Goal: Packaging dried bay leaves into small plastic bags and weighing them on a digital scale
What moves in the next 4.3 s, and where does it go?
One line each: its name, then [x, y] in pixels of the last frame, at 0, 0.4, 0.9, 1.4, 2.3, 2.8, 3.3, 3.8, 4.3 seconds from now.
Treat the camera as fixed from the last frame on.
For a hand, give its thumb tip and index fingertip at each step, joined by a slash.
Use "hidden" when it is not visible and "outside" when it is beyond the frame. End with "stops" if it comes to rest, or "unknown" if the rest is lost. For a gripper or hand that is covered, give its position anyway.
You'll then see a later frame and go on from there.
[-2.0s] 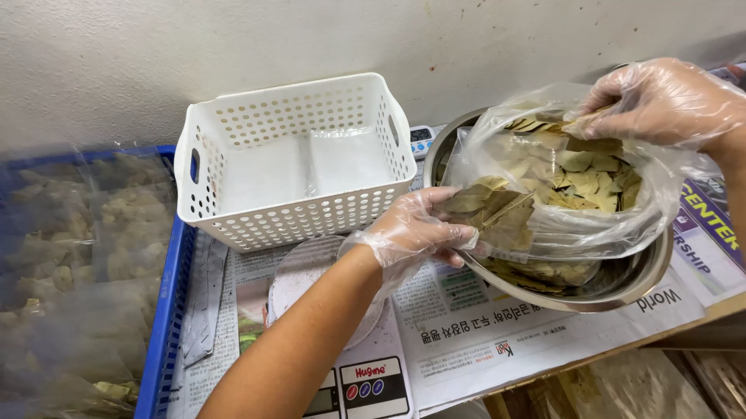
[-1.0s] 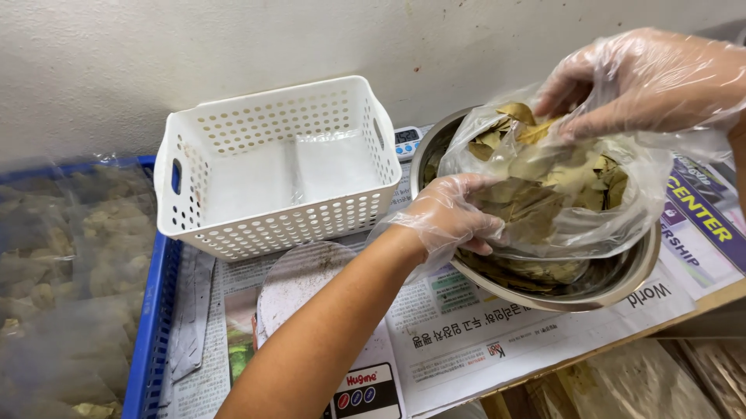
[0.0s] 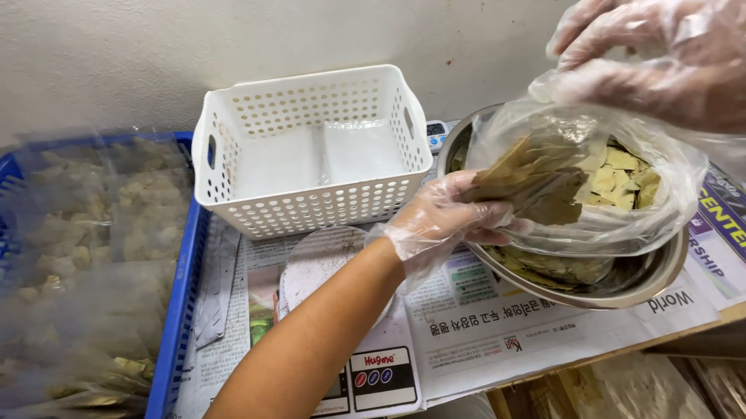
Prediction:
small clear plastic bag for bay leaves: [534, 177] [424, 238] [311, 270] [297, 295] [323, 296] [348, 128] [65, 229] [84, 232] [125, 244]
left hand: [509, 209]/[516, 186] [421, 228]/[441, 190] [248, 238]/[228, 219] [250, 255]/[228, 231] [372, 333]/[338, 220] [228, 281]/[229, 278] [304, 255]/[303, 264] [295, 243]/[288, 258] [306, 248]/[297, 274]
right hand: [567, 96]/[569, 90] [477, 201]/[447, 185] [362, 228]/[352, 188] [386, 220]/[411, 197] [374, 249]/[383, 236] [426, 91]/[438, 95] [152, 187]/[159, 186] [146, 192]/[128, 193] [147, 235]/[143, 230]

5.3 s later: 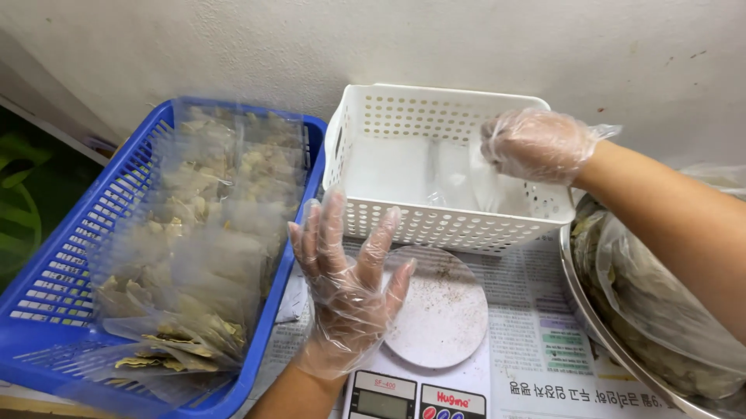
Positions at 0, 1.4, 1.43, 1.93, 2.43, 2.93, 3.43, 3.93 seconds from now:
small clear plastic bag for bay leaves: [476, 175] [606, 220] [609, 221] [661, 289] [663, 251] [650, 212] [666, 202] [665, 203]
large plastic bag of bay leaves: [674, 291] [674, 291] [674, 291] [674, 291] [674, 291] outside [711, 275] [738, 281]
left hand: [409, 257]/[392, 217] [575, 254]/[540, 191] [579, 256]/[546, 192] [644, 276]/[641, 273] [627, 218]/[607, 257] [613, 209]/[612, 229] [611, 207]/[605, 220] [606, 208]/[616, 225]
right hand: [493, 160]/[491, 166] [603, 270]/[610, 268] [605, 268]/[606, 259] [700, 237]/[708, 263] [693, 282]/[680, 270] [636, 327]/[632, 295] outside/[739, 252] [727, 276]/[725, 302]

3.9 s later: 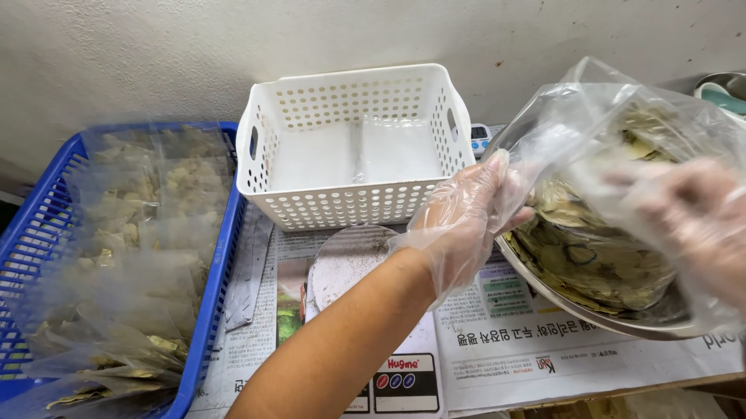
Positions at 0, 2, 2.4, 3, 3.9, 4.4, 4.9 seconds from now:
small clear plastic bag for bay leaves: [554, 140] [584, 151] [597, 135] [535, 213] [555, 197] [521, 223] [445, 259]
large plastic bag of bay leaves: [618, 198] [601, 199] stops
left hand: [503, 155]/[521, 169] [561, 158]/[562, 172] [541, 143]/[568, 183] [491, 203]/[499, 220] [520, 203]/[521, 170] [482, 240]/[489, 202] [419, 286]/[423, 237]
right hand: [628, 197]/[632, 221] [664, 159]/[656, 151] [605, 183]/[635, 133] [622, 144]/[608, 142] [581, 174]/[565, 171] [561, 209]/[553, 203] [469, 275]/[431, 259]

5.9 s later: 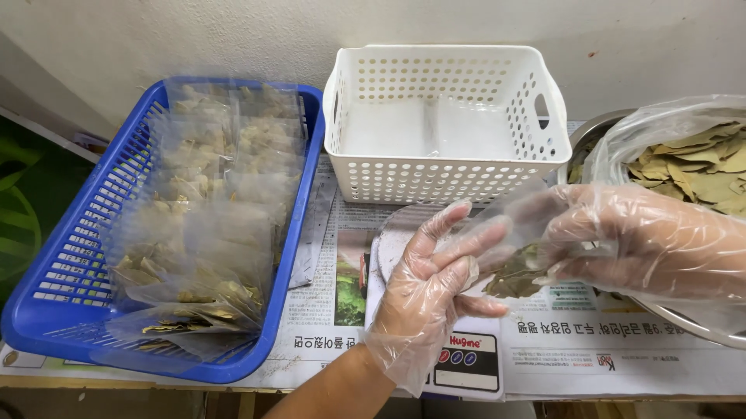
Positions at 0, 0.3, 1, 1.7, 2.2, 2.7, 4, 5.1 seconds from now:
small clear plastic bag for bay leaves: [515, 256] [524, 249] [490, 244] [492, 251] [482, 229] [579, 219] [600, 197] [628, 185]
left hand: [468, 266]/[464, 212] [499, 272]/[522, 241] [492, 272]/[497, 247] [490, 272]/[485, 242] [478, 241]/[483, 220] [557, 211]/[555, 204] [569, 186]/[575, 186] [585, 176]/[592, 178]
right hand: [551, 281]/[545, 284] [560, 241]/[522, 225] [534, 278]/[479, 253] [509, 258]/[506, 266] [657, 143]/[663, 136] [639, 200]/[640, 159] [699, 146]/[700, 147] [680, 147]/[680, 126]

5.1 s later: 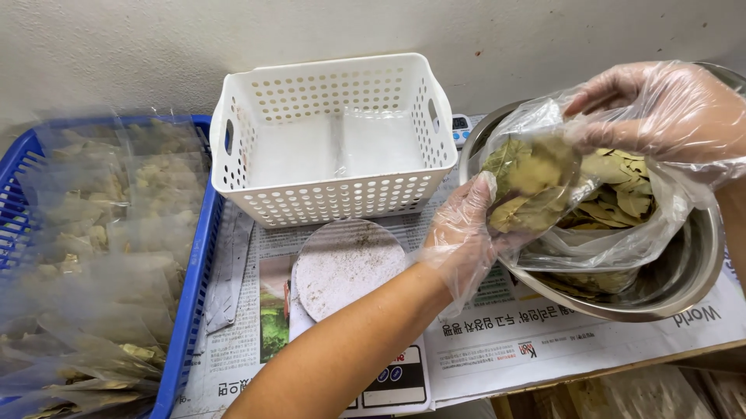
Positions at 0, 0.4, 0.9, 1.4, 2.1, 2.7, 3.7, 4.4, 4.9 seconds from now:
small clear plastic bag for bay leaves: [529, 180] [508, 193] [433, 200] [437, 208] [514, 188] [458, 197] [333, 286] [333, 286] [347, 304]
left hand: [486, 177]/[500, 175] [488, 185]/[499, 170] [423, 211]/[403, 180] [429, 214]/[420, 192] [501, 189]/[494, 174] [443, 206]/[439, 181] [253, 294]/[256, 272] [297, 316]/[308, 321] [317, 322]/[329, 306]
right hand: [567, 138]/[567, 116] [562, 135]/[543, 146] [552, 188]/[573, 154] [539, 171]/[565, 158] [609, 101]/[624, 96] [515, 151]/[510, 134] [397, 245]/[399, 212] [425, 219]/[421, 237] [415, 252]/[425, 250]

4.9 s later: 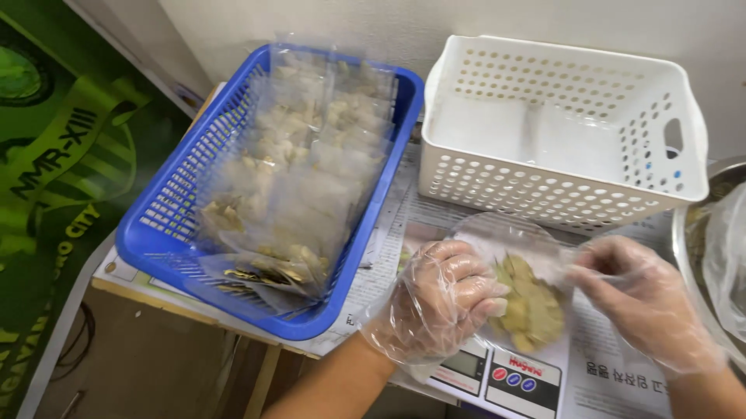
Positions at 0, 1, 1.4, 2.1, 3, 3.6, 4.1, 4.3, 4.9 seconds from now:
small clear plastic bag for bay leaves: [525, 297] [368, 77] [339, 99] [345, 131] hidden hidden hidden hidden hidden
small clear plastic bag for bay leaves: hidden hidden hidden hidden hidden [559, 161] [637, 139] outside [612, 274]
left hand: [500, 301]/[502, 292] [342, 166]/[369, 148] [292, 182]/[323, 183] [336, 156]/[346, 125] [569, 129]/[572, 130] [574, 145]/[573, 143] [611, 72]/[585, 71] [742, 139]/[729, 151] [586, 284]/[599, 201]
right hand: [569, 273]/[579, 275] [446, 71]/[457, 60] [401, 87]/[400, 70] [377, 143]/[370, 134] [631, 275]/[640, 251] [634, 252]/[668, 239] [671, 244]/outside [690, 254]/outside [627, 308]/[639, 259]

